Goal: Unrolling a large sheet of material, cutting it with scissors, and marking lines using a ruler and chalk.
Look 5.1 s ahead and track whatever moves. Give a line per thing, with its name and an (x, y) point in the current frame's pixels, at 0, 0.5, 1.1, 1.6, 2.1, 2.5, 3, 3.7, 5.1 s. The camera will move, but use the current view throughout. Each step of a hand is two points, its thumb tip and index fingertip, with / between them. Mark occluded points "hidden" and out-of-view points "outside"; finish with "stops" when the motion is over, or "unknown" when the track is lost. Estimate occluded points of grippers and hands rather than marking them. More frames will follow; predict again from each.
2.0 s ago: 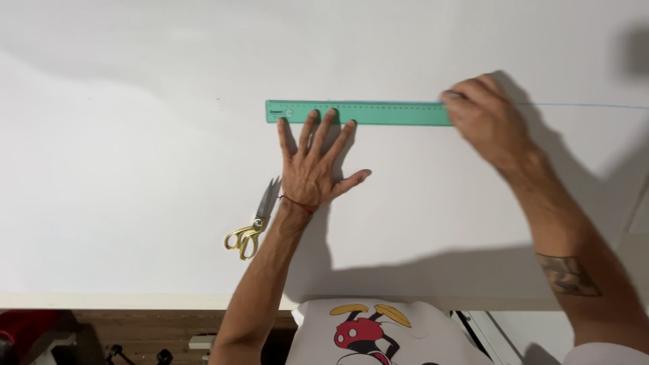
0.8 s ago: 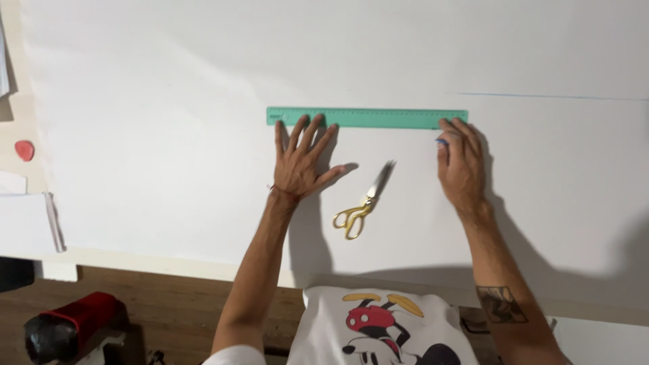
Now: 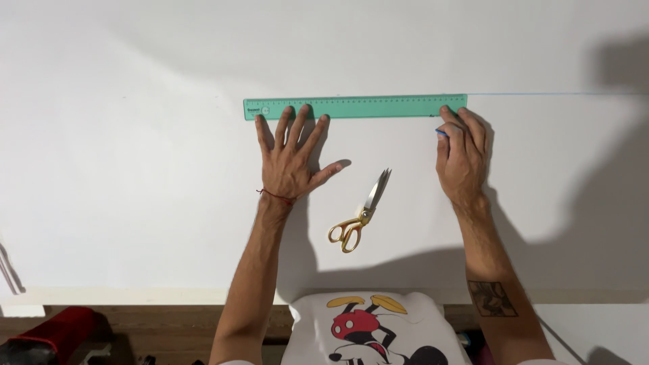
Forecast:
green straight ruler: (355, 106) (355, 107) (356, 106) (355, 104) (352, 105) (353, 113) (288, 143) (248, 113) (242, 107)
blue tailor's chalk: (442, 133) (441, 133) (438, 122) (337, 92) (427, 86) (488, 108) (375, 157) (339, 138) (224, 93)
left hand: (346, 166)/(328, 118) (347, 166)/(327, 117) (347, 164)/(327, 116) (346, 163)/(327, 114) (346, 163)/(325, 113) (344, 166)/(324, 119) (278, 192)/(257, 150) (241, 171)/(217, 123) (238, 166)/(215, 119)
right hand: (442, 134)/(439, 130) (441, 134)/(438, 131) (437, 124)/(435, 117) (339, 92)/(336, 89) (427, 89)/(420, 87) (487, 112)/(485, 102) (373, 153)/(372, 147) (337, 136)/(338, 134) (225, 97)/(222, 91)

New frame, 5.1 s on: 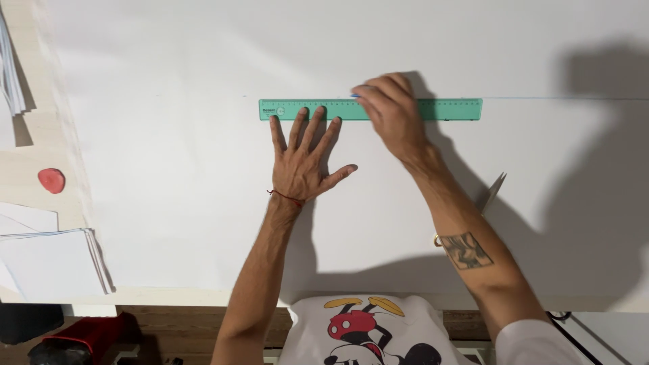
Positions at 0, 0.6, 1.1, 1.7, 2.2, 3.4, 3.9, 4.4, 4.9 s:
green straight ruler: (370, 109) (371, 111) (368, 111) (370, 119) (290, 136) (273, 116) stops
blue tailor's chalk: (356, 95) (341, 95) (412, 94) (490, 139) (376, 160) (356, 136) (243, 98) (243, 96) (249, 95)
left hand: (358, 169)/(341, 121) (357, 168)/(341, 121) (356, 167)/(339, 120) (355, 171)/(340, 127) (278, 187)/(260, 144) (268, 167)/(247, 122) stops
right hand: (357, 99)/(354, 93) (338, 100)/(336, 97) (410, 97)/(408, 96) (487, 136)/(487, 130) (374, 156)/(374, 154) (354, 136)/(352, 130) (245, 100)/(242, 95) (242, 99)/(241, 98) (253, 99)/(258, 105)

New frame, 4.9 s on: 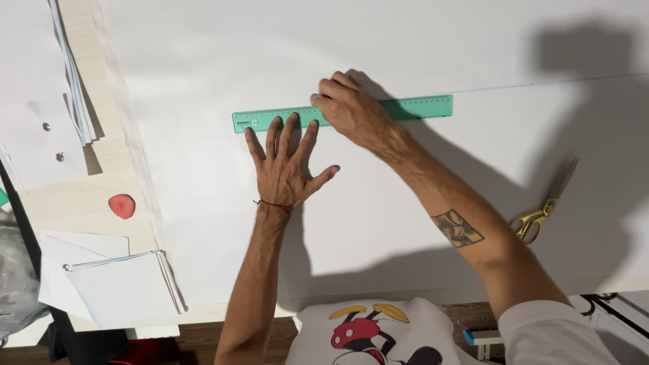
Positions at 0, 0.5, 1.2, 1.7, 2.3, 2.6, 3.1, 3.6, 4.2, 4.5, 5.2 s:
green straight ruler: (343, 114) (341, 115) (283, 137) (269, 125) (251, 125) (251, 124) (252, 123) (250, 123) (244, 121) (245, 121) (257, 160)
blue tailor's chalk: (316, 98) (456, 94) (369, 143) (356, 136) (346, 141) (345, 139) (347, 140) (314, 102) (213, 111) (151, 117) (421, 171)
left hand: (339, 166)/(316, 123) (340, 168)/(317, 123) (282, 188)/(256, 148) (270, 178)/(242, 134) (264, 170)/(230, 130) (265, 170)/(233, 130) (266, 170)/(234, 130) (263, 170)/(233, 129) (256, 170)/(229, 130) (257, 167)/(230, 130) (248, 189)/(233, 171)
right hand: (321, 102)/(325, 108) (458, 94)/(454, 90) (368, 144)/(369, 141) (353, 136)/(354, 133) (343, 139)/(346, 138) (342, 138)/(345, 136) (343, 139)/(347, 137) (314, 106)/(314, 102) (214, 114)/(216, 113) (151, 121)/(156, 117) (419, 172)/(421, 165)

